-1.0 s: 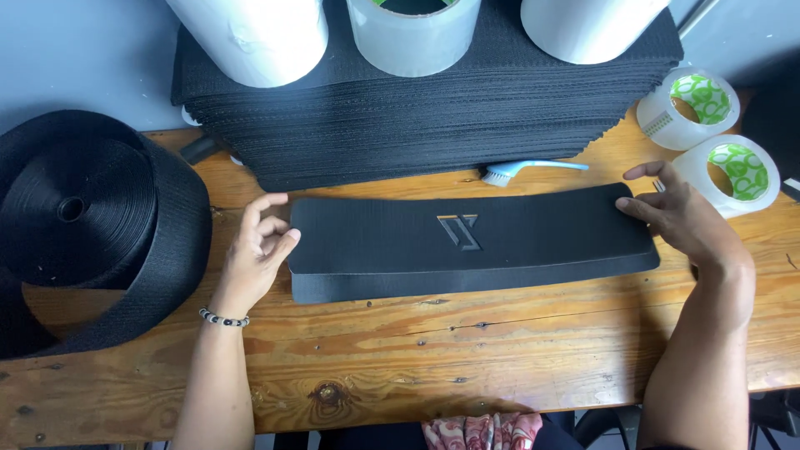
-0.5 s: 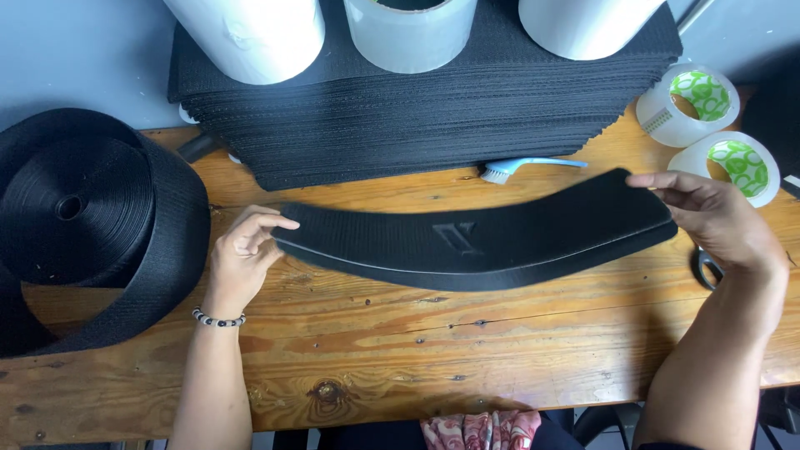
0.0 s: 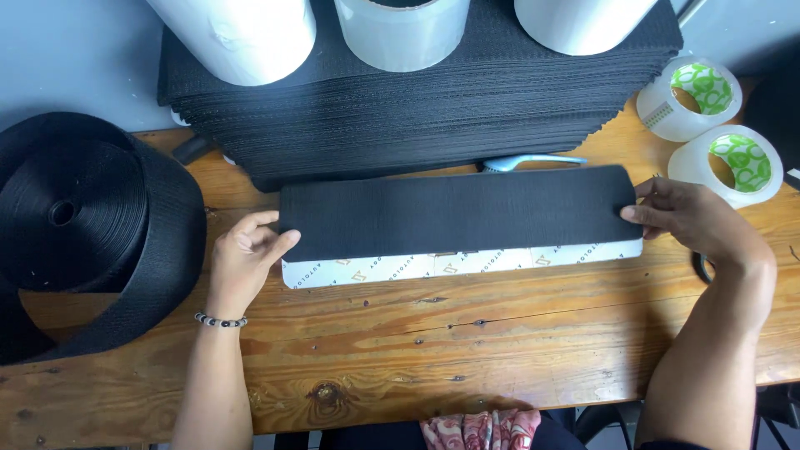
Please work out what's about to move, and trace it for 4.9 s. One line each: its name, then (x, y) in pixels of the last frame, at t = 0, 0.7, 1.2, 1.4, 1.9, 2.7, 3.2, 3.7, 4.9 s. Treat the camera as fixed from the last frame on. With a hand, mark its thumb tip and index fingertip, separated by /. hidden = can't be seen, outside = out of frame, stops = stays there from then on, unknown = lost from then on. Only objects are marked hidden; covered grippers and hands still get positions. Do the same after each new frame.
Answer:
black logo-cutout strip with white printed backing: (460, 261) (452, 246) stops
plain black flexible strip: (459, 214) (455, 211) (457, 210) (453, 209) (450, 202) (442, 183) (451, 198) (457, 199) (457, 207)
left hand: (296, 236)/(283, 221) (291, 238)/(281, 222) (282, 229)/(270, 202) (272, 222)/(265, 209) (281, 231)/(276, 207) (299, 236)/(265, 191) (303, 231)/(282, 211) (316, 233)/(306, 208) (333, 233)/(328, 215)
right hand: (624, 214)/(634, 214) (619, 212)/(646, 218) (633, 210)/(653, 193) (625, 202)/(630, 180) (622, 188)/(629, 159) (617, 189)/(616, 149) (622, 174)/(630, 172) (598, 197)/(601, 169) (557, 208)/(561, 177)

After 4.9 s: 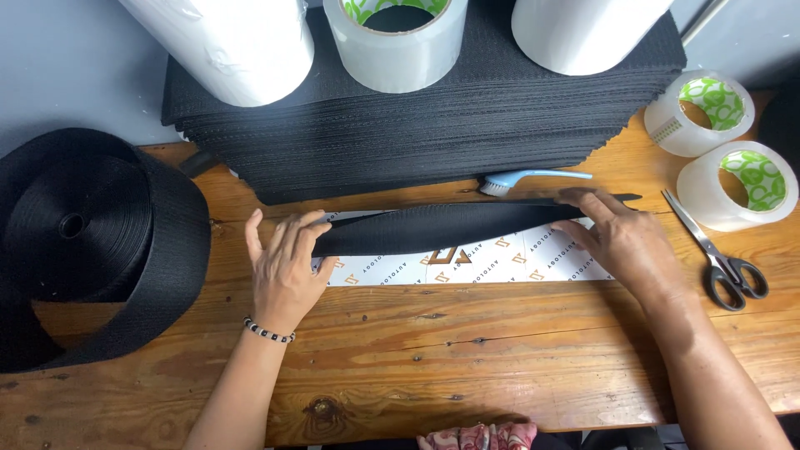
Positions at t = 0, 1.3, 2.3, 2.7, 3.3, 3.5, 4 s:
plain black flexible strip: (455, 224) (437, 230) (438, 236) (448, 242) stops
left hand: (331, 248)/(325, 231) (372, 250)/(368, 227) (373, 255)/(367, 233) (379, 259)/(373, 238) (368, 252)/(362, 229) (363, 256)/(364, 223) (357, 249)/(353, 236)
right hand: (558, 226)/(562, 195) (488, 235)/(498, 220) (491, 239)/(500, 217) (499, 239)/(510, 231) (513, 246)/(512, 216) (532, 241)/(524, 210) (537, 240)/(533, 224)

